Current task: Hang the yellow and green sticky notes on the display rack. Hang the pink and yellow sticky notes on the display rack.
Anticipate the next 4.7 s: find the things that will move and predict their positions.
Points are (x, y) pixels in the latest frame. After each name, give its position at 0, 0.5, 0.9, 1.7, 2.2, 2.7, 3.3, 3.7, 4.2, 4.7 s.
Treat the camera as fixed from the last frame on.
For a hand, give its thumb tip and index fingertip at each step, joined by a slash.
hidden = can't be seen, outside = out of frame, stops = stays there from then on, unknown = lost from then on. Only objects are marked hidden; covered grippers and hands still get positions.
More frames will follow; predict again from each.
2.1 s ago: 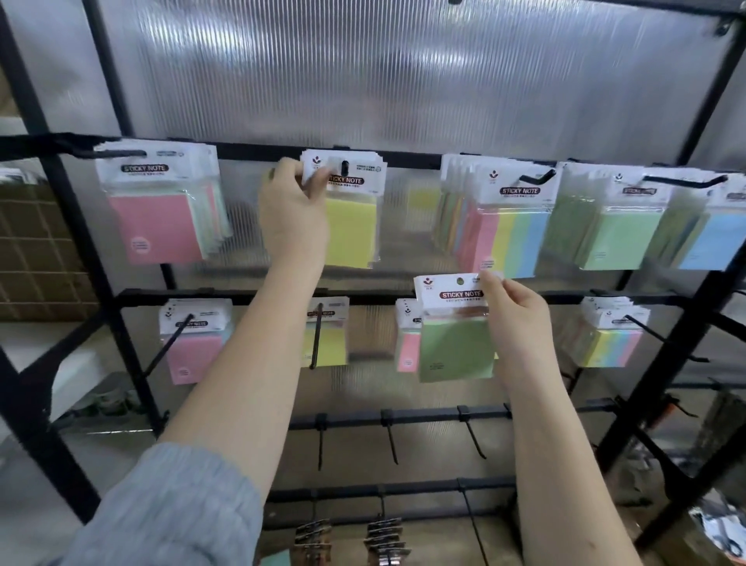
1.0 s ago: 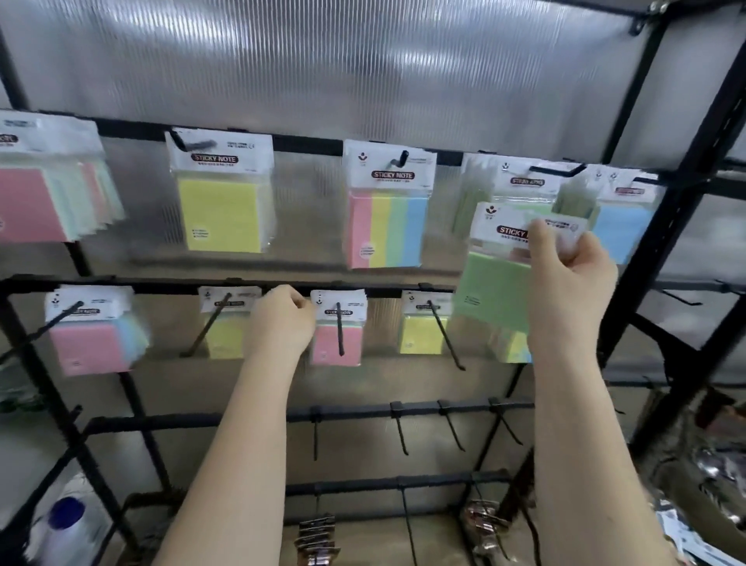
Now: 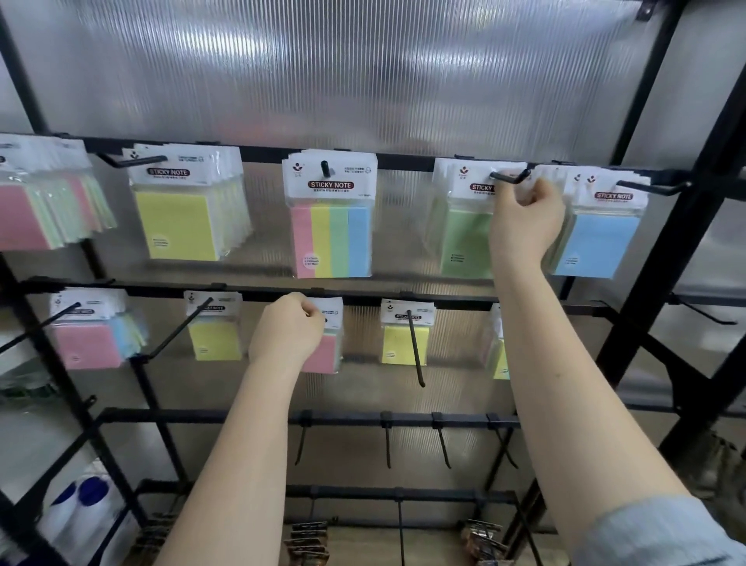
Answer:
yellow sticky note pack: (406, 335) (406, 335) (406, 334) (410, 354) (433, 396) (452, 388) (442, 343) (414, 332) (291, 311) (140, 221)
pink sticky note pack: (324, 341) (324, 341) (324, 341) (324, 341) (317, 340) (310, 359) (279, 400) (237, 390) (102, 361) (37, 337)
left hand: (307, 308)/(317, 314) (298, 306)/(304, 313) (283, 315)/(291, 320) (281, 331)/(290, 332) (293, 329)/(291, 339) (286, 330)/(290, 347) (257, 342)/(260, 365) (197, 333)/(209, 360) (22, 303)/(46, 326) outside
right hand: (504, 179)/(521, 201) (501, 280)/(495, 279) (432, 323)/(441, 315) (426, 330)/(422, 334) (442, 343)/(442, 366) (450, 324)/(444, 349) (471, 289)/(463, 327) (434, 278)/(423, 309) (288, 259)/(281, 277) (111, 161)/(91, 194)

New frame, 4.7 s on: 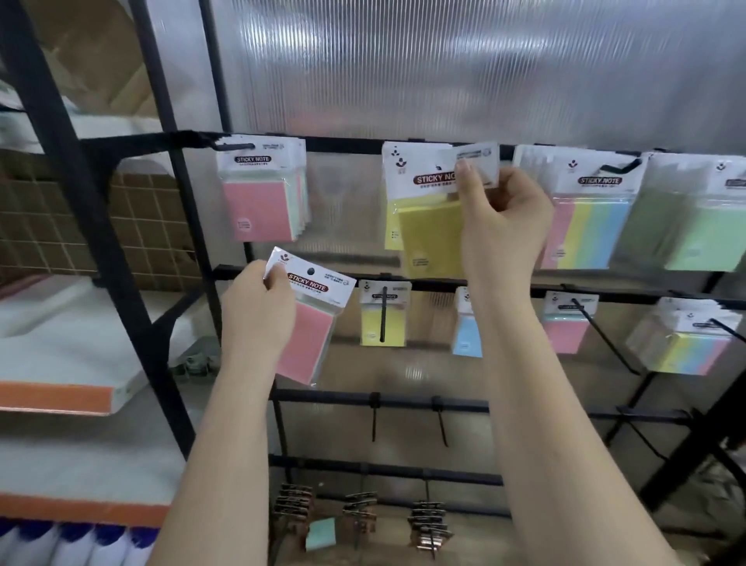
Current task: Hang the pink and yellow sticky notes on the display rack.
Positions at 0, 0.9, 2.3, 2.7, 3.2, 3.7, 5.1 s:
yellow sticky note pack: (441, 215) (415, 202) stops
pink sticky note pack: (304, 320) (305, 310) (225, 192) (240, 196) (260, 193) (254, 192) (254, 192)
yellow sticky note pack: (384, 315) (384, 315) (384, 315) (384, 315) (384, 315) (383, 315) (402, 356)
left hand: (269, 262)/(280, 290) (268, 252)/(283, 276) (169, 125)/(188, 159) (202, 145)/(206, 162) (240, 159)/(216, 170) (255, 221)/(231, 230) (271, 309)/(273, 320)
right hand: (462, 160)/(467, 191) (436, 159)/(454, 184) (381, 287)/(377, 290) (389, 290)/(387, 291) (406, 302)/(408, 295) (403, 304)/(411, 294) (404, 289)/(390, 312)

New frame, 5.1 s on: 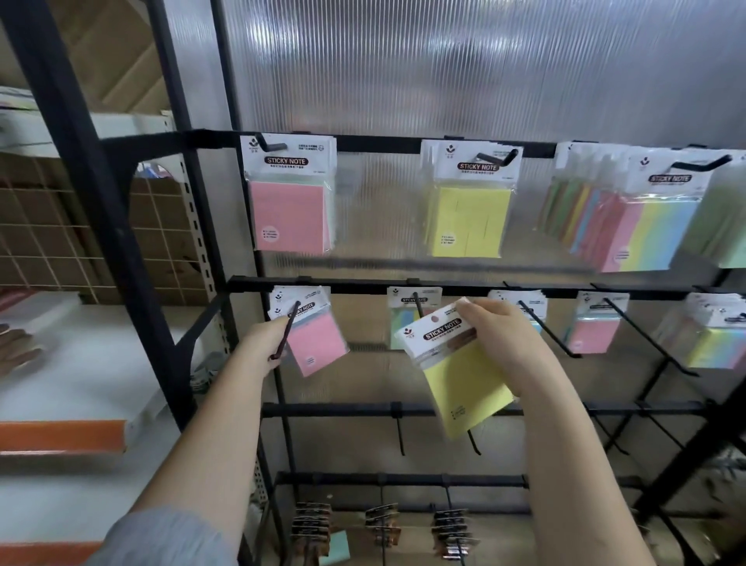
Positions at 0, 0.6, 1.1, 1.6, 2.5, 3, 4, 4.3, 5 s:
yellow sticky note pack: (459, 371) (441, 323) (452, 279) (493, 209) (466, 209) stops
pink sticky note pack: (310, 334) (285, 373) (273, 376) (303, 366) (312, 357) (304, 284) (286, 205) stops
left hand: (296, 322)/(299, 334) (253, 333)/(263, 344) (249, 309)/(258, 328) (286, 298)/(294, 310) (292, 286)/(306, 301) (277, 217)/(279, 240) (242, 140)/(247, 161) (256, 149)/(255, 160) (258, 227)/(253, 226)
right hand: (459, 298)/(444, 324) (465, 258)/(479, 300) (492, 220)/(505, 272) (538, 135)/(546, 192) (506, 149)/(520, 152) (456, 283)/(450, 295) (433, 319)/(427, 327) (432, 316)/(427, 322) (434, 309)/(437, 306)

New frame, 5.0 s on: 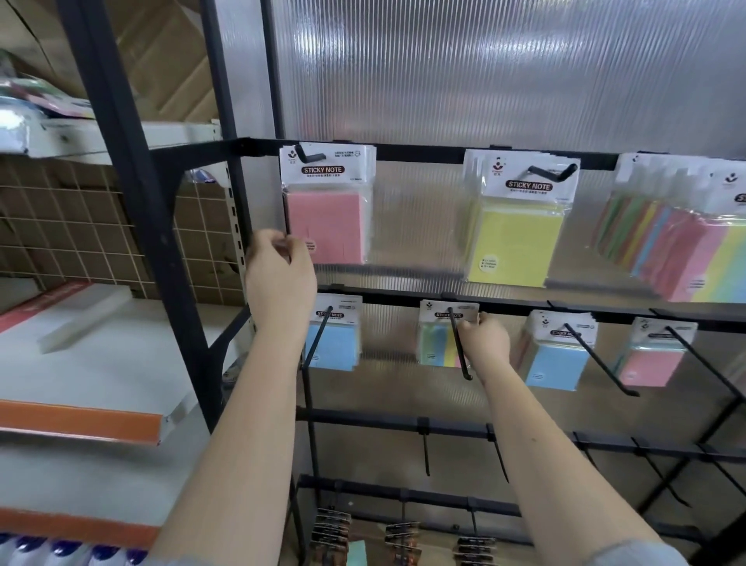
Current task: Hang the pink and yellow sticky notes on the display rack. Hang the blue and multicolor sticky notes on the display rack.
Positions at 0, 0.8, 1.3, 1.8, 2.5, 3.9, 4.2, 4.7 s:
multicolor striped sticky note pack: (444, 336) (451, 350) (471, 398) (497, 401) (478, 385) (612, 359) (713, 359) outside
blue sticky note pack: (333, 335) (330, 336) (330, 336) (333, 340) (310, 374) (399, 338) (458, 341) (602, 402)
left hand: (293, 235)/(289, 235) (316, 333)/(321, 341) (313, 320)/(313, 335) (315, 317)/(313, 333) (292, 335)/(296, 353) (387, 264)/(391, 296) (446, 263)/(454, 295) (534, 309)/(531, 352)
right hand: (469, 326)/(472, 322) (473, 334)/(461, 340) (487, 343)/(491, 367) (502, 331)/(513, 355) (495, 313)/(500, 347) (693, 308)/(654, 349) outside outside

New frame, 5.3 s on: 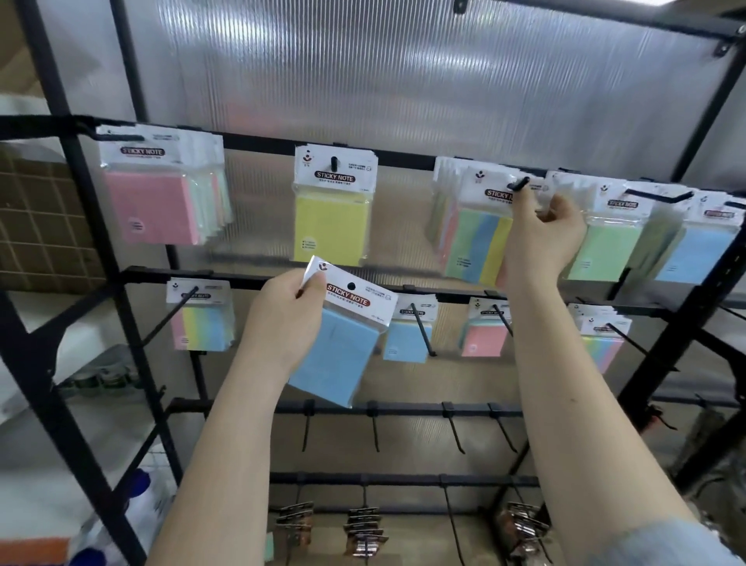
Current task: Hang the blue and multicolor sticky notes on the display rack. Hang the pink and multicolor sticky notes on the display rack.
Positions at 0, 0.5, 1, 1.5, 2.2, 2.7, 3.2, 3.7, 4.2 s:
blue sticky note pack: (338, 336) (365, 325) (504, 338) (706, 324) outside (735, 243) (701, 237) stops
left hand: (314, 266)/(319, 297) (352, 256)/(365, 285) (499, 272)/(494, 301) (720, 270)/(673, 296) outside (745, 203)/(731, 233) (709, 205)/(681, 215) (680, 247)/(684, 256) (626, 307)/(627, 322)
right hand: (519, 181)/(542, 218) (556, 262)/(551, 259) (646, 350)/(620, 344) (738, 351)/(713, 339) (726, 340)/(709, 324) (692, 331)/(676, 319) (660, 332)/(646, 320) (632, 330)/(617, 323) (630, 349)/(644, 362)

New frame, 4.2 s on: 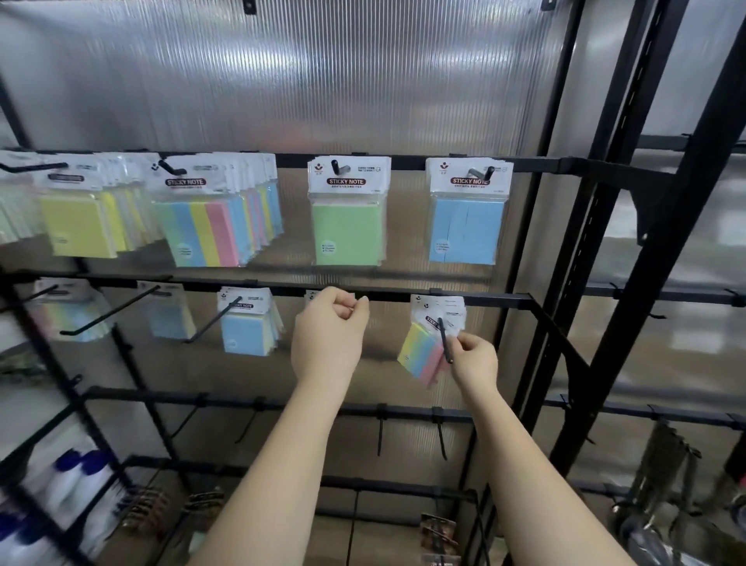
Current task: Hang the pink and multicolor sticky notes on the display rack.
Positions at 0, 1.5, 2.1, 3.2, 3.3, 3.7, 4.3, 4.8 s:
multicolor striped sticky note pack: (428, 348) (424, 347) (417, 352) (244, 277) (206, 256) (155, 213) (192, 212) (208, 207)
pink sticky note pack: hidden (334, 326) (320, 351) (147, 342) (128, 336) (100, 323) (103, 308) (116, 308)
left hand: (361, 291)/(357, 308) (320, 315)/(314, 320) (299, 319)/(302, 331) (118, 277)/(132, 298) (98, 270)/(109, 292) (73, 259)/(85, 277) (78, 247)/(86, 265) (87, 248)/(97, 267)
right hand: (453, 342)/(452, 357) (462, 299)/(445, 316) (456, 296)/(451, 326) (264, 223)/(262, 246) (222, 200)/(219, 219) (176, 157)/(175, 184) (213, 165)/(236, 175) (227, 162)/(259, 157)

